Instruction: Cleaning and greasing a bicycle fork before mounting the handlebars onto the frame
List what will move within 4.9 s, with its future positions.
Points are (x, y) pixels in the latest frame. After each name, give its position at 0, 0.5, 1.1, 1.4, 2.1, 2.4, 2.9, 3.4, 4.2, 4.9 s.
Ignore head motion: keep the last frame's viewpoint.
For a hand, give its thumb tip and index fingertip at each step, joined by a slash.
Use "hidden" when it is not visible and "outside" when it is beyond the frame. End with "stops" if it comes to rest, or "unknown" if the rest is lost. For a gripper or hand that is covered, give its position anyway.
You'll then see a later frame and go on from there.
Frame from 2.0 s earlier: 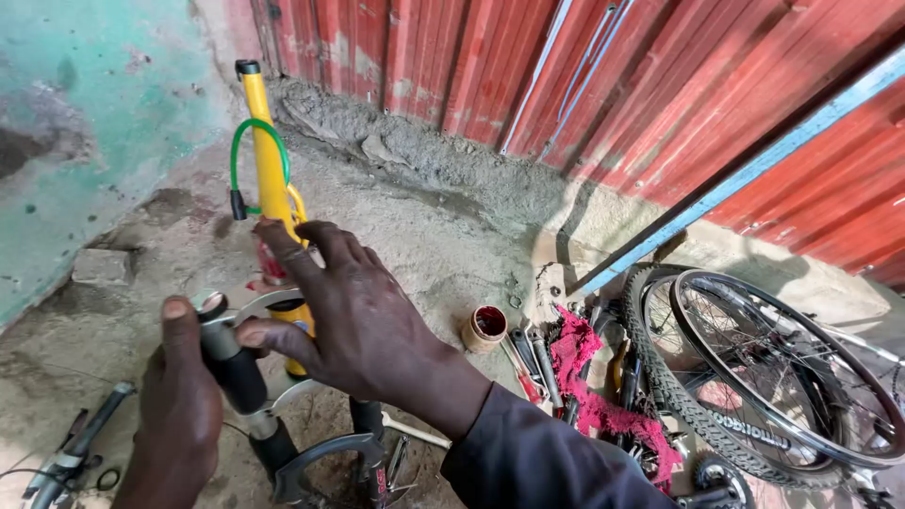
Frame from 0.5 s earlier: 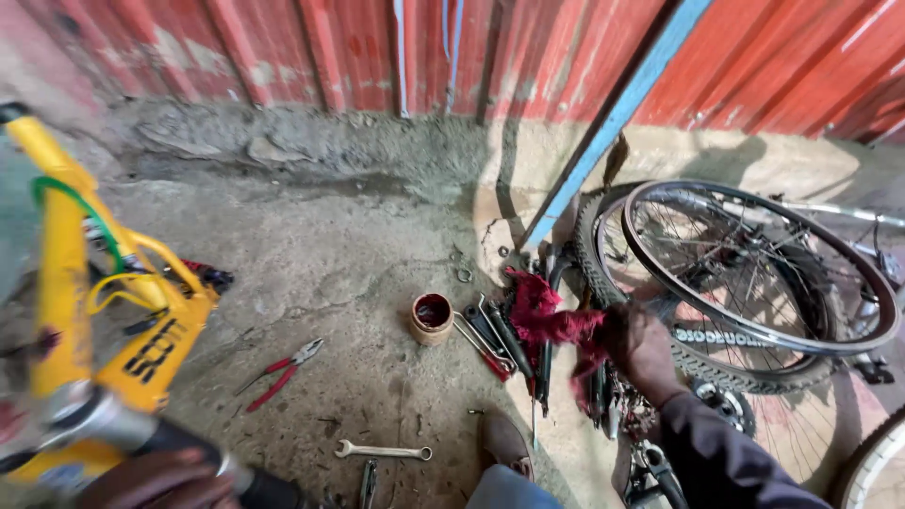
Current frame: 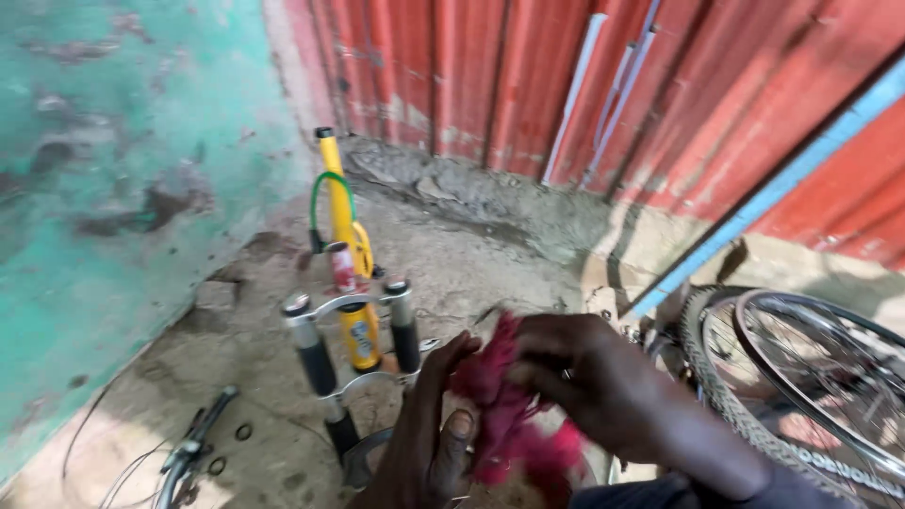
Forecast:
red cleaning rag: (506, 407) (358, 454) (326, 416) (346, 424) (354, 386) (358, 360) (350, 366) (352, 365) (347, 401) (368, 415)
silver and black suspension fork: (365, 376) (365, 376) (365, 376) (365, 376) (365, 376) (355, 358) (357, 360) (355, 360) (328, 372) (330, 378)
left hand: (460, 415)/(464, 346) (340, 408)/(364, 393) (294, 387)/(304, 383) (287, 381)/(319, 394) (287, 344)/(290, 344) (284, 328)/(277, 319) (289, 329)/(277, 317) (292, 328)/(277, 316) (302, 323)/(282, 308) (304, 322)/(282, 311)
right hand: (506, 365)/(502, 375) (351, 401)/(358, 425) (356, 394)/(362, 385) (373, 365)/(377, 391) (351, 381)/(339, 354) (327, 388)/(339, 335) (366, 393)/(334, 349) (351, 381)/(331, 354) (319, 305)/(309, 291) (355, 324)/(340, 305)

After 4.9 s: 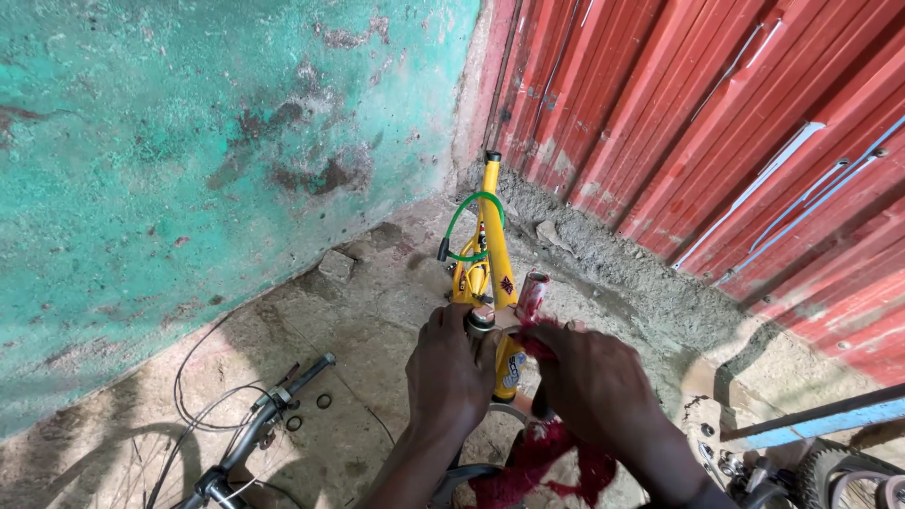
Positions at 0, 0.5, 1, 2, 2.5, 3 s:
red cleaning rag: (544, 447) (572, 418) (560, 429) (553, 390) (508, 397) (544, 401)
left hand: (494, 331)/(473, 314) (493, 332)/(474, 314) (494, 332)/(474, 312) (555, 385)/(540, 390) (475, 358)/(471, 358) outside/(531, 504)
right hand: (543, 351)/(527, 328) (581, 315)/(562, 293) (556, 341)/(535, 319) (551, 333)/(567, 350) (527, 425)/(524, 405) (599, 371)/(581, 352)

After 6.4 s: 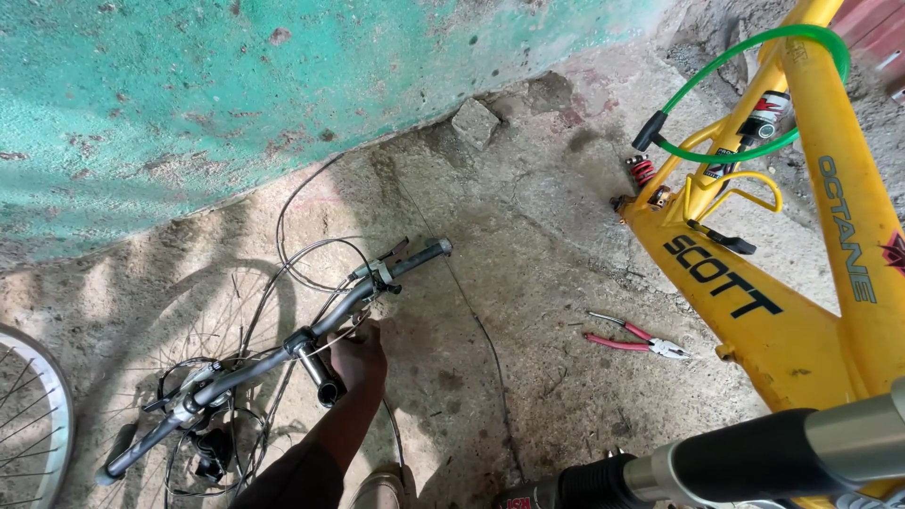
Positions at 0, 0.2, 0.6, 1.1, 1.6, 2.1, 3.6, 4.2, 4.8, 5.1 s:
left hand: (372, 330)/(357, 338) (370, 309)/(365, 320) (340, 303)/(334, 307) (411, 339)/(403, 340) outside unknown

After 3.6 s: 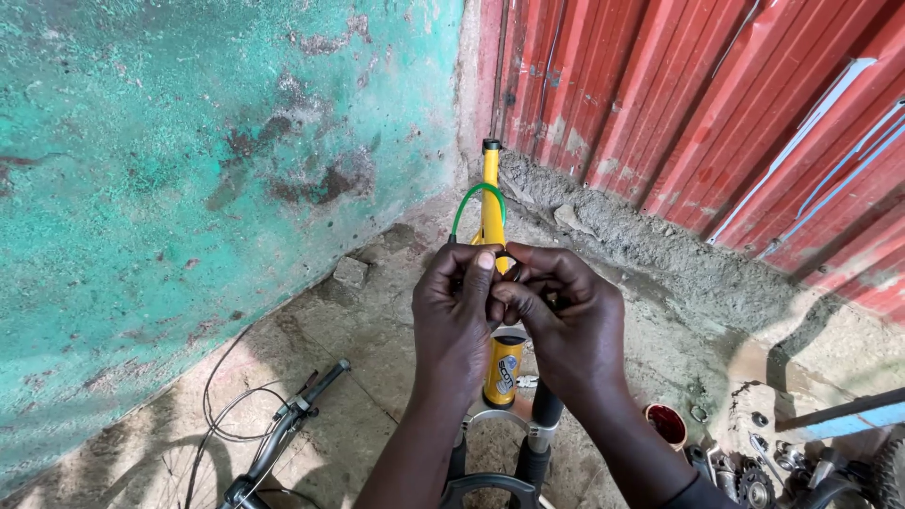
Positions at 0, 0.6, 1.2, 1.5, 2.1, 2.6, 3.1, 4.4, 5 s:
black headset spacer ring: (505, 264) (508, 271) (512, 278) (505, 274) (511, 264) (517, 268) (516, 271) (516, 283) (514, 310)
left hand: (480, 256)/(493, 257) (504, 273)/(516, 266) (480, 264)/(493, 285) (489, 261)/(496, 274) (480, 256)/(491, 277) (469, 257)/(477, 265) (469, 260)/(481, 268) (504, 283)/(504, 269) (503, 304)/(506, 295)
right hand: (491, 289)/(505, 247) (502, 283)/(515, 270) (538, 257)/(521, 294) (519, 269)/(507, 277) (500, 291)/(508, 250) (509, 281)/(519, 248) (507, 276)/(516, 257) (523, 293)/(523, 279) (525, 311)/(527, 301)

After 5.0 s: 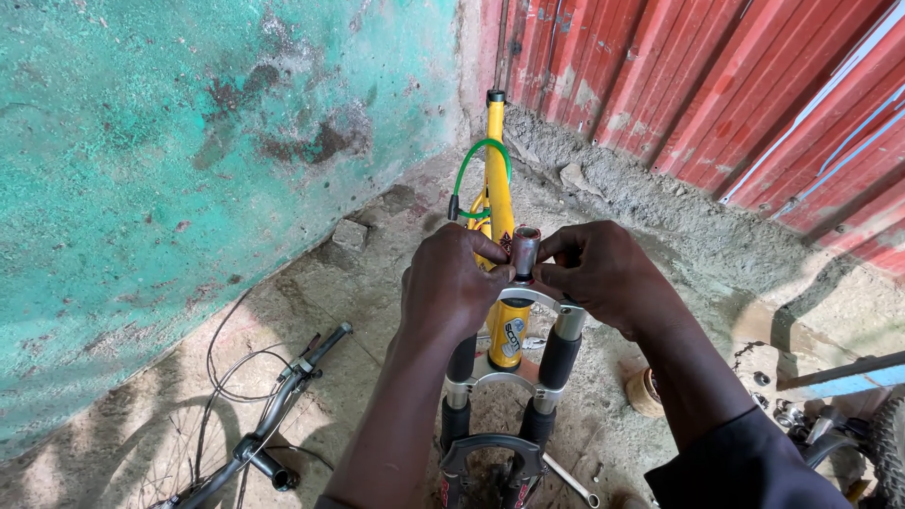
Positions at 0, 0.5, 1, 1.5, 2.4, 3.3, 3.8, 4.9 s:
black headset spacer ring: hidden hidden (453, 247) (509, 232) (521, 229) (525, 226) (526, 229) (522, 270)
left hand: (511, 270)/(514, 260) (500, 263)/(504, 252) (367, 180)/(470, 162) (366, 196)/(481, 152) (499, 220)/(506, 203) (514, 224)/(515, 214) (513, 224)/(512, 215) (515, 270)/(511, 256)
right hand: (533, 276)/(535, 266) (544, 270)/(533, 262) (489, 258)/(495, 220) (499, 252)/(516, 223) (512, 236)/(528, 220) (521, 235)/(530, 219) (543, 224)/(534, 215) (536, 277)/(536, 268)

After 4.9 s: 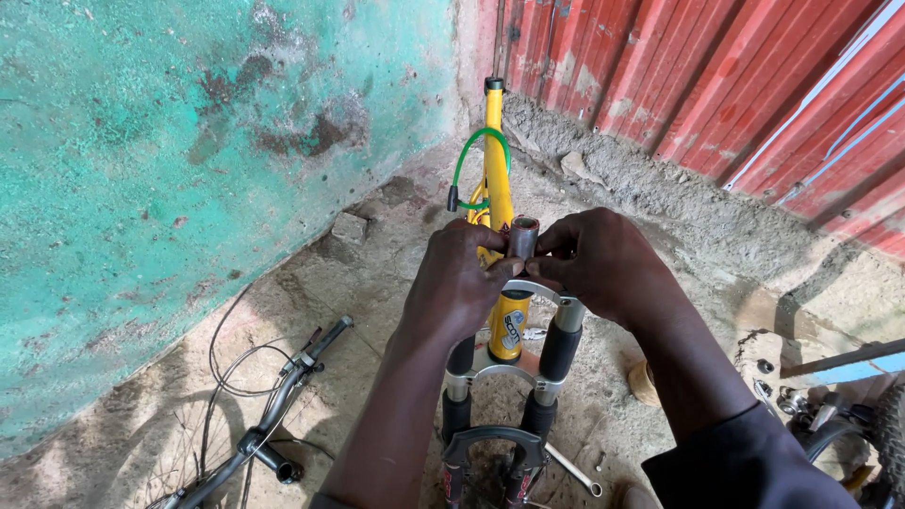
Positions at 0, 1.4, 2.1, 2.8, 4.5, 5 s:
left hand: (513, 264)/(510, 250) (457, 237)/(476, 247) (463, 240)/(481, 246) (463, 240)/(484, 247) (478, 244)/(481, 244) unknown
right hand: (535, 271)/(535, 262) (509, 308)/(523, 312) (572, 273)/(548, 264) (558, 284)/(552, 284) (677, 365)/(664, 344) (658, 382)/(667, 379)

